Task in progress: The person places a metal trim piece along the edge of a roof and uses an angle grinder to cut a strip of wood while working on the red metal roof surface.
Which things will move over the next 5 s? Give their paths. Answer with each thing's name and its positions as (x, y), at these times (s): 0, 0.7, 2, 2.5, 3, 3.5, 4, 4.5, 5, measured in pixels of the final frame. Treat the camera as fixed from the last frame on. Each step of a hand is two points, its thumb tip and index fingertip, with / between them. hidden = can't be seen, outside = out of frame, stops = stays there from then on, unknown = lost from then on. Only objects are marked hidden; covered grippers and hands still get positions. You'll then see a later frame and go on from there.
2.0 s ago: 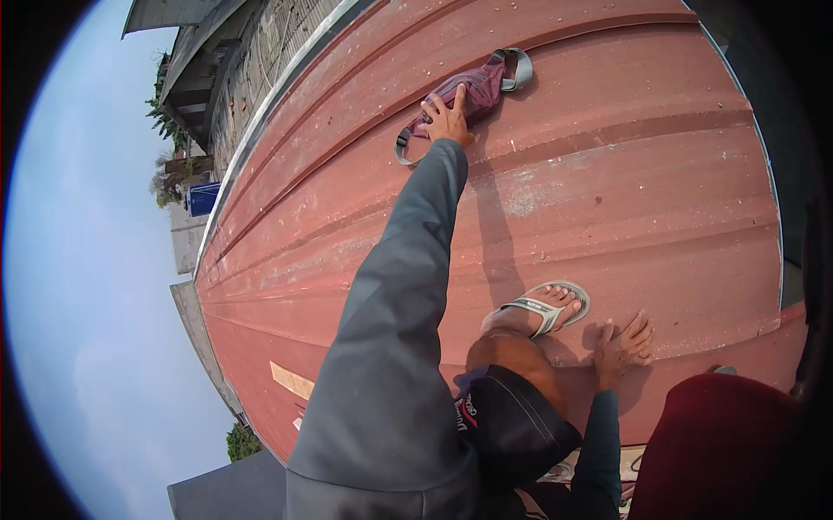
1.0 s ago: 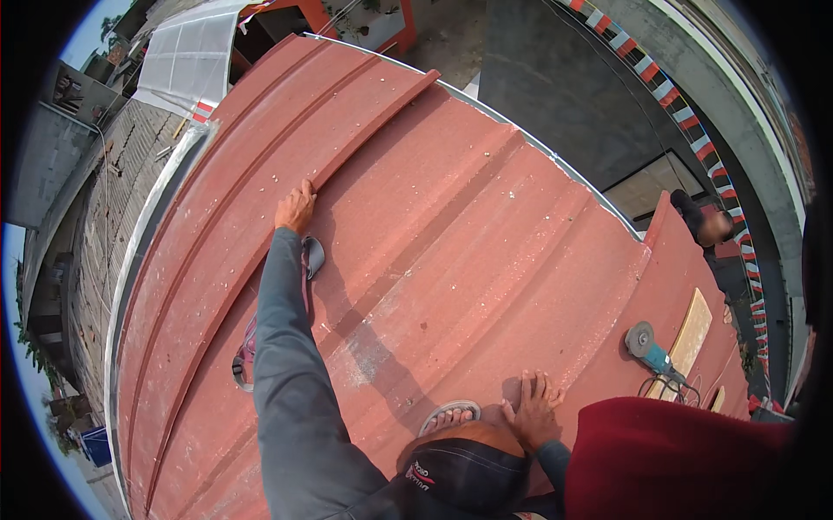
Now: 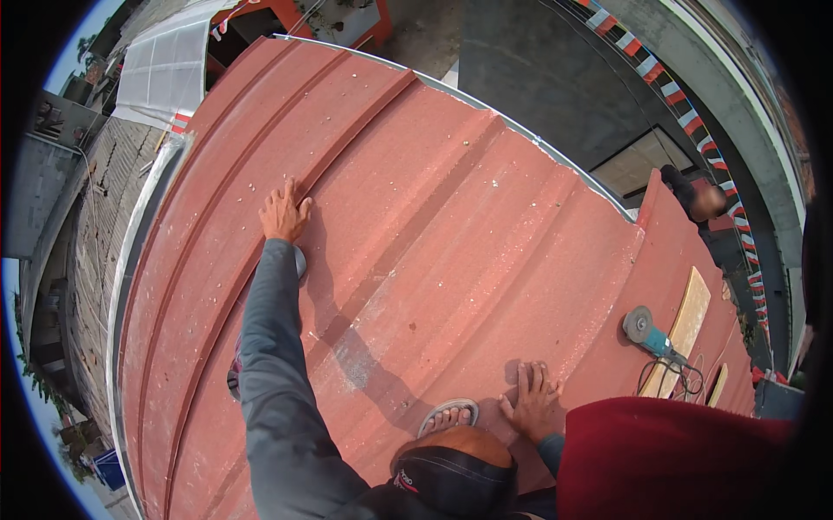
red metal roofing sheet: (229, 192) (246, 178) (253, 175) (250, 165) stops
left hand: (306, 200)/(292, 179) (324, 165)/(315, 155) (326, 167)/(317, 153) (319, 162)/(314, 153) (321, 163)/(314, 154) (328, 167)/(317, 151) (322, 165)/(315, 155) (317, 160)/(316, 157) (323, 165)/(317, 154)

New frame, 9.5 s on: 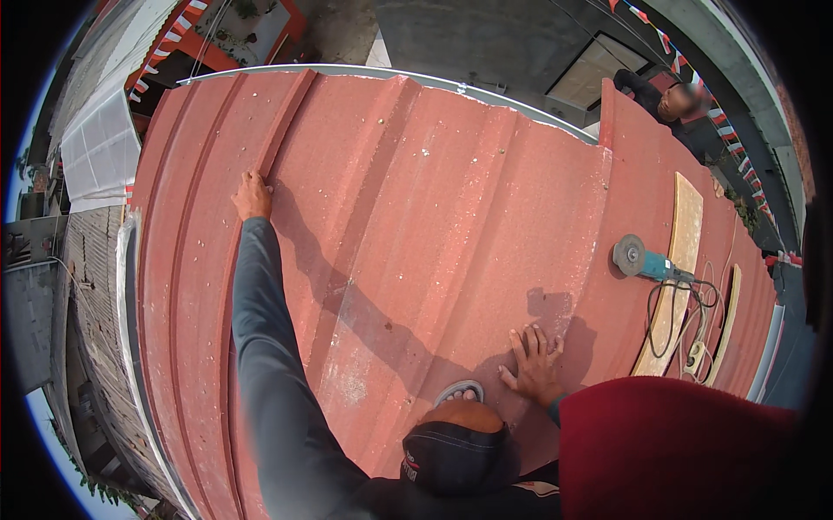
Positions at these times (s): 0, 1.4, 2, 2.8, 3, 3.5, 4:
red metal roofing sheet: (195, 218) (192, 213) (243, 301) stops
teal angle grinder: (652, 264) (652, 264) (652, 264) (630, 255) (623, 257) (643, 303) (703, 402)
left hand: (268, 187)/(257, 178) (254, 182)/(247, 169) (358, 261)/(342, 225) (414, 385)/(397, 337) (411, 386)/(398, 338) (403, 380)/(398, 329) (493, 451)/(491, 408)
right hand: (502, 369)/(515, 333) (499, 371)/(511, 335) (489, 369)/(503, 333) (665, 277)/(665, 251) (660, 275)/(663, 256) (657, 364)/(668, 346) (698, 446)/(703, 436)

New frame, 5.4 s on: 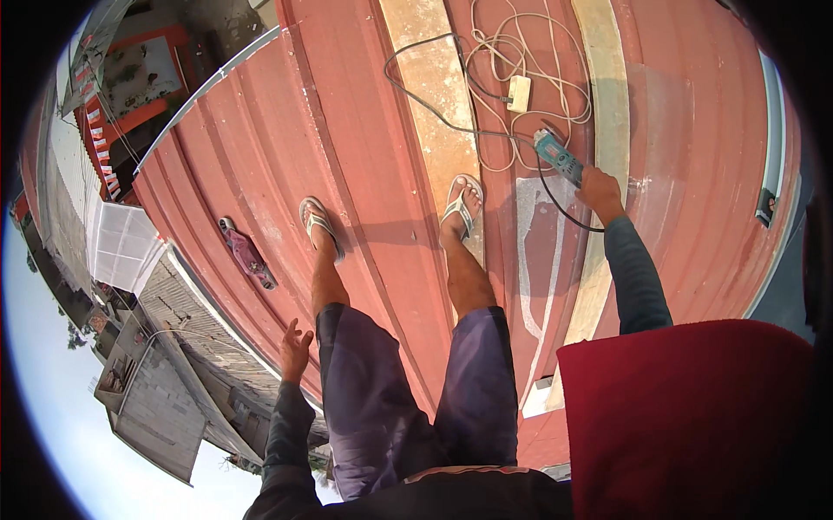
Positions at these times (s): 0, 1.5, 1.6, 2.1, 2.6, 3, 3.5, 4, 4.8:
teal angle grinder: (558, 156) (527, 130) (526, 129) (531, 130) (529, 128) (535, 130) (545, 136) (570, 133) (563, 63)
wide paint-stained wooden plank: (442, 120) (442, 120) (442, 120) (442, 120) (442, 120) (442, 120) (442, 120) (442, 120) (421, 87)
left hand: (310, 332)/(294, 317) (303, 300)/(297, 283) (290, 302)/(285, 286) (275, 313)/(271, 300) (307, 297)/(298, 284) (389, 321)/(374, 309) (449, 392)/(425, 382) (416, 129)/(388, 123) (391, 112)/(386, 117)
right hand: (579, 190)/(587, 174) (527, 157)/(530, 157) (519, 155)/(523, 155) (512, 153)/(517, 151) (528, 159)/(531, 157) (549, 163)/(557, 151) (572, 164)/(575, 152) (612, 158)/(612, 137) (599, 92)/(606, 75)

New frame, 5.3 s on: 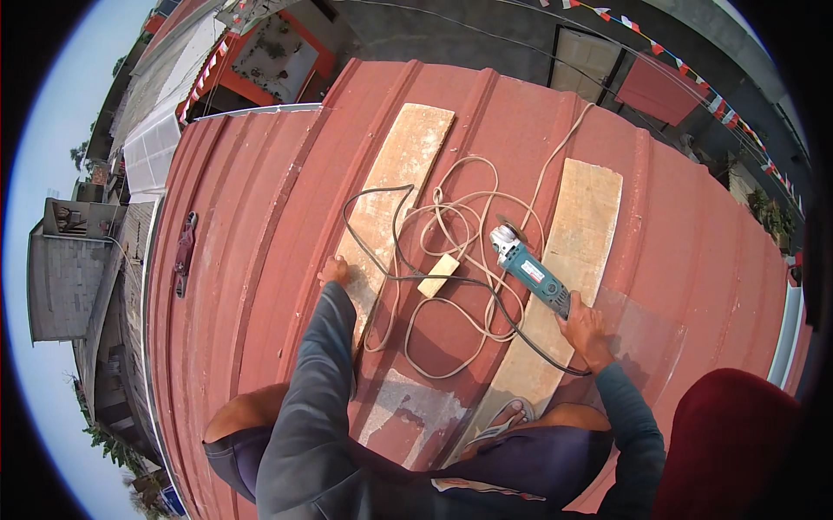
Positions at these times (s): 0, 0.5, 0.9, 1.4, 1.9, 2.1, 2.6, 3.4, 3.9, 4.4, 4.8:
teal angle grinder: (531, 272) (531, 272) (521, 267) (548, 267) (527, 171) (463, 142) (389, 132) (347, 119) stops
wide paint-stained wooden plank: (370, 239) (356, 256) (340, 260) (378, 246) stops
left hand: (343, 256)/(339, 259) (307, 283)/(302, 279) (311, 275)/(308, 273) (395, 176)/(385, 161) (412, 167)/(398, 167) (408, 173)/(395, 173) (415, 176)/(402, 177) stops
right hand: (562, 317)/(577, 301) (553, 314)/(568, 297) (552, 313)/(568, 296) (566, 313)/(582, 302) (553, 210)/(569, 191) (493, 174)/(507, 155) (418, 157)/(433, 140) (378, 134)/(386, 126) stops

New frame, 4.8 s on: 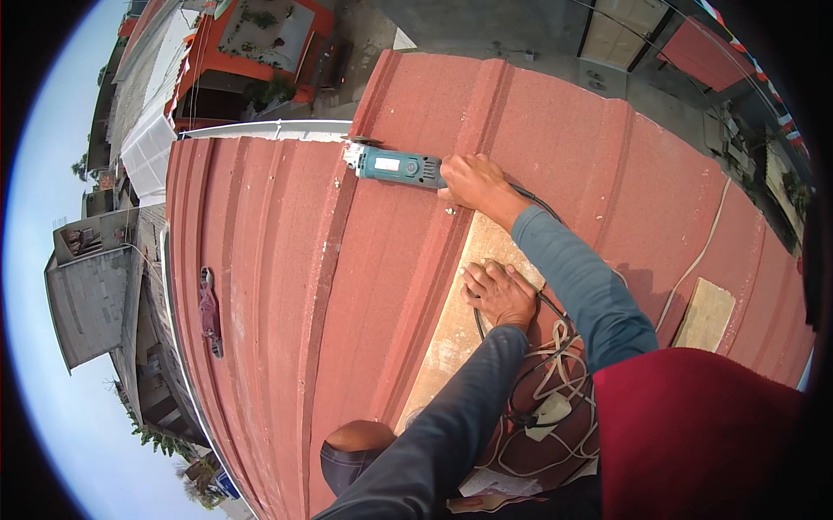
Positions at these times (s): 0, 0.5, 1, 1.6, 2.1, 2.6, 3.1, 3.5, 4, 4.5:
teal angle grinder: (394, 165) (400, 166) (400, 165) (403, 166) (409, 166) (414, 167) (416, 168) (423, 167) (434, 167) (443, 168)
right hand: (445, 194)/(453, 176) (451, 194)/(459, 176) (452, 195)/(459, 176) (457, 194)/(463, 177) (464, 196)/(470, 179) (467, 194)/(474, 175) (471, 198)/(477, 179) (476, 197)/(484, 178) (489, 198)/(495, 178) (498, 199)/(505, 177)

